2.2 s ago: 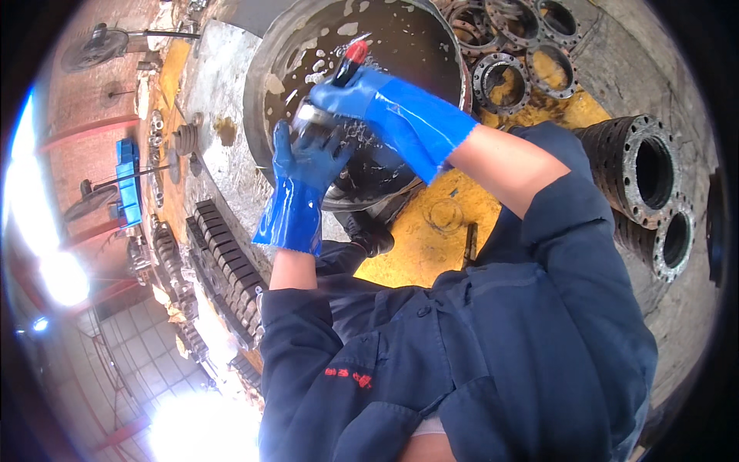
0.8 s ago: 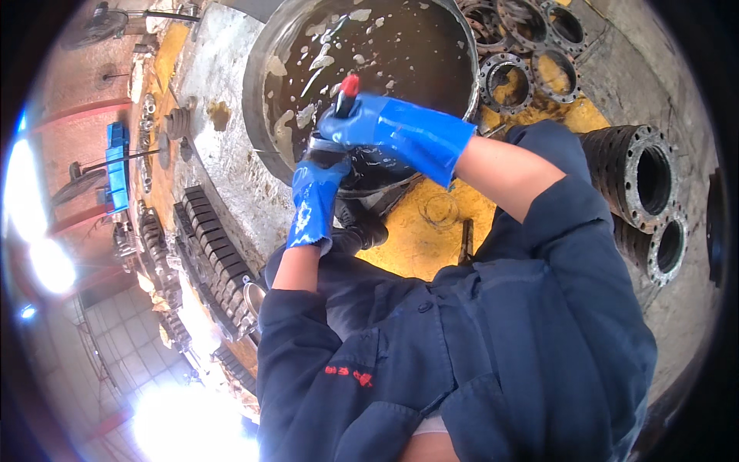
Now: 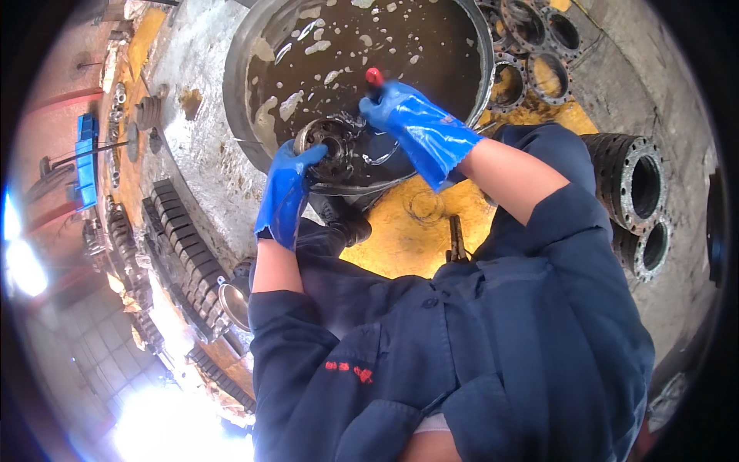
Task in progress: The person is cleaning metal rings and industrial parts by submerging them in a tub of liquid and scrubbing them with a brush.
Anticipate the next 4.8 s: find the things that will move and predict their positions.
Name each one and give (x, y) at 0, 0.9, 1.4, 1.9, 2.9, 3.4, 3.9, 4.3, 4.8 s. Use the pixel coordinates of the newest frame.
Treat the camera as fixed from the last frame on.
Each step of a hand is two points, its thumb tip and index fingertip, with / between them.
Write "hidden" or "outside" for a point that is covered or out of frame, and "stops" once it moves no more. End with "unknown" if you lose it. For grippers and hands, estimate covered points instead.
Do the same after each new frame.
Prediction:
black brush with red-tipped handle: (374, 102) (348, 125) (363, 113) (354, 106) (359, 131) (336, 135) (373, 124) (344, 140) (353, 151)
left hand: (323, 144)/(325, 135) (295, 133)/(308, 132) unknown
right hand: (361, 102)/(373, 106) (333, 131)/(336, 143) (345, 124)/(345, 129) (340, 107)/(346, 108) (348, 135)/(351, 127) (332, 148)/(337, 142) (368, 132)/(357, 123) (337, 150)/(337, 139) (341, 159)/(333, 144)

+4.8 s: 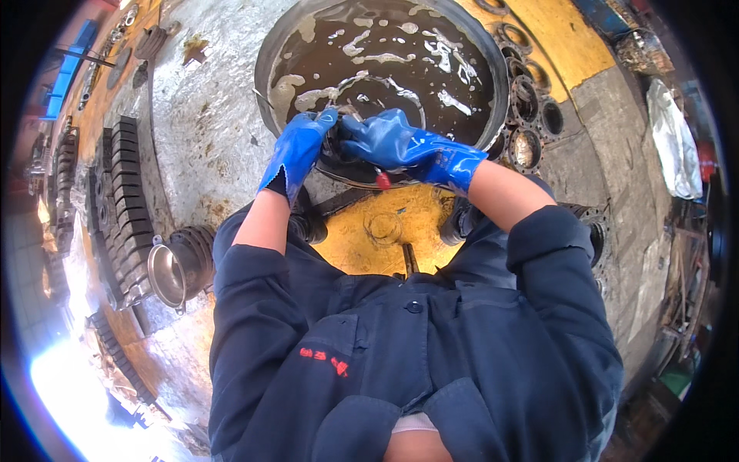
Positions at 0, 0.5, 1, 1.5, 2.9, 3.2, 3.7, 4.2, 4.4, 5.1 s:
black brush with red-tipped handle: (365, 147) (406, 123) (361, 108) (393, 119) (378, 131) (395, 109) (388, 130) (373, 134) (378, 133) (360, 136)
right hand: (354, 149)/(349, 134) (399, 122)/(386, 124) (345, 111)/(340, 116) (375, 116)/(379, 128) (368, 129)/(373, 130) (378, 99)/(371, 105) (379, 126)/(370, 141) (363, 133)/(369, 132) (367, 130)/(374, 128) (353, 147)/(355, 139)

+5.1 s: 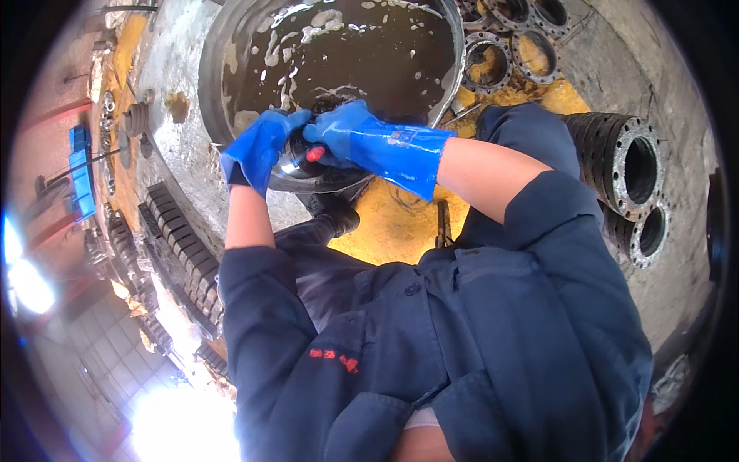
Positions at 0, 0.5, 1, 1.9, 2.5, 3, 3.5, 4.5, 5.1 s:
black brush with red-tipped handle: (321, 136) (343, 116) (320, 134) (314, 134) (315, 131) (349, 114) (323, 130) (337, 114) (332, 118)
round steel bearing hub with bolt holes: (304, 150) (303, 139) (299, 145) (303, 146) (297, 149) (304, 137) (305, 144) (294, 138) (294, 149)
left hand: (308, 113)/(310, 122) (297, 134)/(284, 128) (302, 114)/(304, 117) (302, 124)/(303, 121) (302, 119)/(305, 120) (308, 132)/(284, 123) (297, 118)/(304, 122) (305, 146)/(303, 137) (297, 134)/(299, 131)
right hand: (317, 151)/(319, 140) (329, 129)/(324, 136) (320, 150)/(324, 139) (315, 142)/(323, 139) (317, 148)/(321, 138) (330, 122)/(328, 131) (316, 148)/(321, 137) (324, 129)/(320, 137) (339, 124)/(340, 110)

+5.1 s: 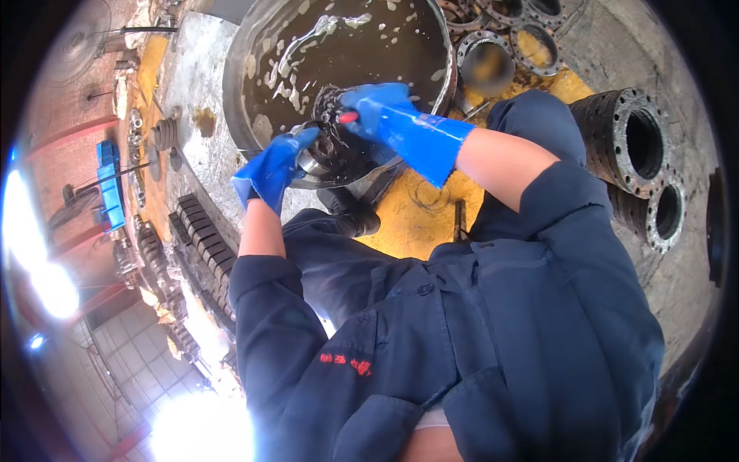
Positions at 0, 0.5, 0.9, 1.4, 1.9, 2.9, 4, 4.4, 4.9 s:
black brush with red-tipped handle: (344, 120) (390, 104) (402, 98) stops
round steel bearing hub with bolt holes: (312, 151) (320, 145) (314, 134) (330, 137) stops
left hand: (313, 136)/(316, 135) (316, 135)/(327, 131) (294, 139)/(310, 124) (312, 144)/(324, 131) (318, 147)/(327, 133) (318, 148)/(328, 135) stops
right hand: (350, 125)/(351, 113) (383, 107)/(393, 100) (391, 102)/(401, 98) stops

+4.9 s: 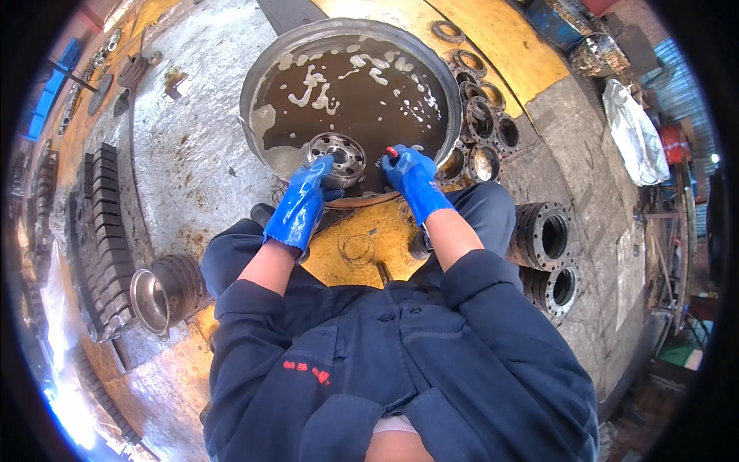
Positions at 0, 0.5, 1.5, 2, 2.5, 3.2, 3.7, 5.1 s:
black brush with red-tipped handle: (396, 157) (395, 158) (375, 153) (377, 155) (392, 158) (422, 133) (421, 139) (435, 138)
round steel bearing hub with bolt holes: (335, 159) (335, 161) (300, 152) (306, 154) (323, 154) (164, 294) (258, 362) (242, 354)
left hand: (329, 157)/(331, 158) (328, 159)/(329, 160) (280, 148)/(295, 144) (284, 149)/(298, 145) (308, 148)/(312, 146) (149, 308)/(146, 295) (234, 339)/(234, 334) (273, 176)/(273, 171)
right hand: (387, 156)/(394, 157) (386, 157)/(393, 156) (379, 159)/(379, 155) (379, 159)/(381, 157) (384, 153)/(391, 154) (401, 142)/(408, 141) (410, 142)/(416, 140) (418, 143)/(422, 140)

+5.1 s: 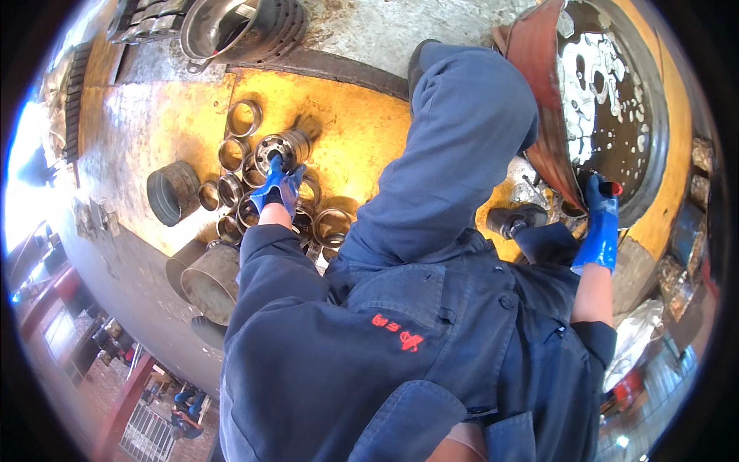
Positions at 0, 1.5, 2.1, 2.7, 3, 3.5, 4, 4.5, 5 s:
black brush with red-tipped handle: (600, 189) (582, 159) (562, 143) (562, 145) (556, 147) (565, 144) (581, 146) (604, 139) (627, 135)
round steel bearing hub with bolt holes: hidden hidden hidden hidden hidden hidden (597, 106) (563, 95) (558, 90)
left hand: (519, 56)/(517, 51) (622, 80)/(612, 55) (613, 139)/(633, 128) (616, 153)/(618, 142) (603, 132)/(602, 124) (618, 146)/(619, 136) (601, 109)/(605, 89) (566, 99)/(567, 68) (560, 111)/(559, 86)
right hand: (591, 176)/(591, 175) (581, 172)/(578, 166) (558, 158)/(556, 155) (557, 162)/(556, 158) (554, 161)/(553, 157) (561, 161)/(560, 157) (576, 161)/(573, 151) (604, 139)/(595, 138) (631, 138)/(619, 125)

